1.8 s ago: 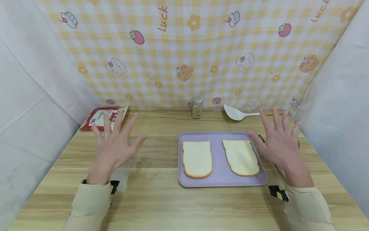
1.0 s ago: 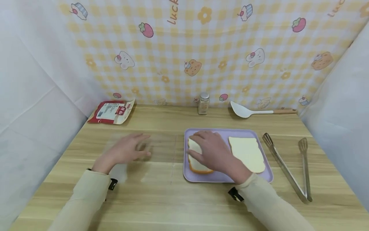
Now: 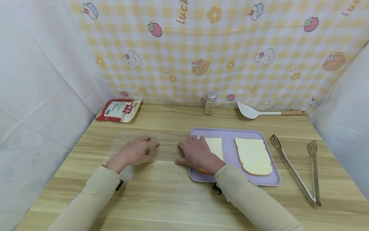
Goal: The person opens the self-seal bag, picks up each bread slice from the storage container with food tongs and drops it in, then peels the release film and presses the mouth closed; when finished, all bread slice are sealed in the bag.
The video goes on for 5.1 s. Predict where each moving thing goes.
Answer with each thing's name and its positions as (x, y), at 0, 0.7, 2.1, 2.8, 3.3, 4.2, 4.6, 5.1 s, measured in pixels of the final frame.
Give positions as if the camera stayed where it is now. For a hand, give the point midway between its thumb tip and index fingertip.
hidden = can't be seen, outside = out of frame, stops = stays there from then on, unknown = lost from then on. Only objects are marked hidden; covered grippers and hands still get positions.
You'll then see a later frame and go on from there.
left hand: (155, 152) (154, 152) (150, 153) (142, 142) (139, 140) (140, 140) (142, 141) (144, 143)
right hand: (175, 156) (173, 158) (174, 160) (172, 157) (172, 157) (173, 157) (173, 157) (183, 145)

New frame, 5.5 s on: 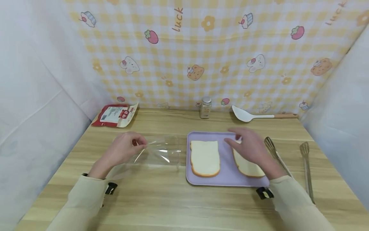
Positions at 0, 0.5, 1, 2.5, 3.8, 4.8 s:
metal food tongs: (296, 171) (296, 171) (296, 172) (286, 156) (222, 179) (231, 178)
white bread slice with orange crust: (205, 158) (205, 158) (205, 158) (205, 158) (205, 158) (213, 156)
right hand: (225, 135) (281, 144) (300, 164) (287, 161) (225, 182) (235, 183)

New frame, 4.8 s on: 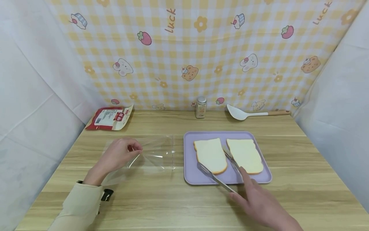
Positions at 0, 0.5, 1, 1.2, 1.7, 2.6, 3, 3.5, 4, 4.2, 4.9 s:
metal food tongs: (228, 176) (229, 171) (226, 176) (223, 177) (220, 172) (219, 170) (218, 169) (219, 169) (219, 169) (219, 168) (224, 172)
right hand: (233, 181) (234, 177) (229, 180) (226, 180) (224, 174) (223, 172) (222, 172) (222, 173) (222, 172) (223, 171) (227, 176)

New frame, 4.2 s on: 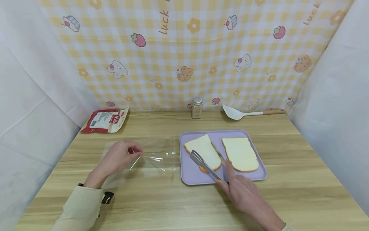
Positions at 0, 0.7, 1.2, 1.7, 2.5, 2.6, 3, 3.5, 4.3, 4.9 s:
metal food tongs: (215, 167) (220, 171) (219, 172) (218, 172) (219, 172) (219, 172) (220, 172) (220, 171) (211, 170) (205, 169)
white bread slice with orange crust: (203, 153) (205, 154) (203, 153) (204, 153) (202, 149) (201, 148) (201, 149) (201, 148) (188, 153) (180, 158)
right hand: (220, 170) (224, 175) (222, 177) (222, 177) (222, 176) (222, 176) (223, 176) (223, 175) (217, 174) (211, 174)

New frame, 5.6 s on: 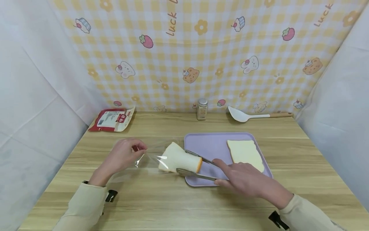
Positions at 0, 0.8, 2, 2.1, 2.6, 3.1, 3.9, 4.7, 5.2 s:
metal food tongs: (205, 170) (200, 168) (197, 165) (196, 165) (193, 165) (190, 166) (187, 166) stops
white bread slice with orange crust: (179, 159) (173, 161) (170, 157) (169, 158) (166, 159) (164, 161) (161, 162) (156, 161) (159, 160)
right hand: (212, 173) (207, 171) (205, 167) (204, 167) (201, 167) (198, 167) (195, 167) stops

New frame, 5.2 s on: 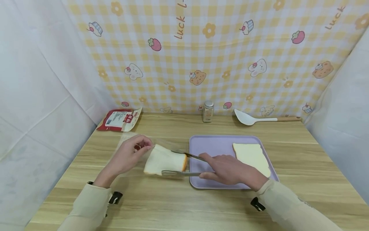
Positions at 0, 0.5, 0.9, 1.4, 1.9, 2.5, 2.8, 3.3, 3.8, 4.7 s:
metal food tongs: (190, 166) (187, 165) (185, 166) (180, 165) (178, 165) (178, 165) (178, 164) (177, 165) (174, 165) (172, 164)
white bread slice with orange crust: (165, 161) (162, 160) (160, 161) (156, 162) (154, 163) (155, 162) stops
right hand: (197, 168) (195, 167) (193, 168) (188, 167) (186, 167) (185, 165) (184, 165) (184, 165) (181, 165) (178, 164)

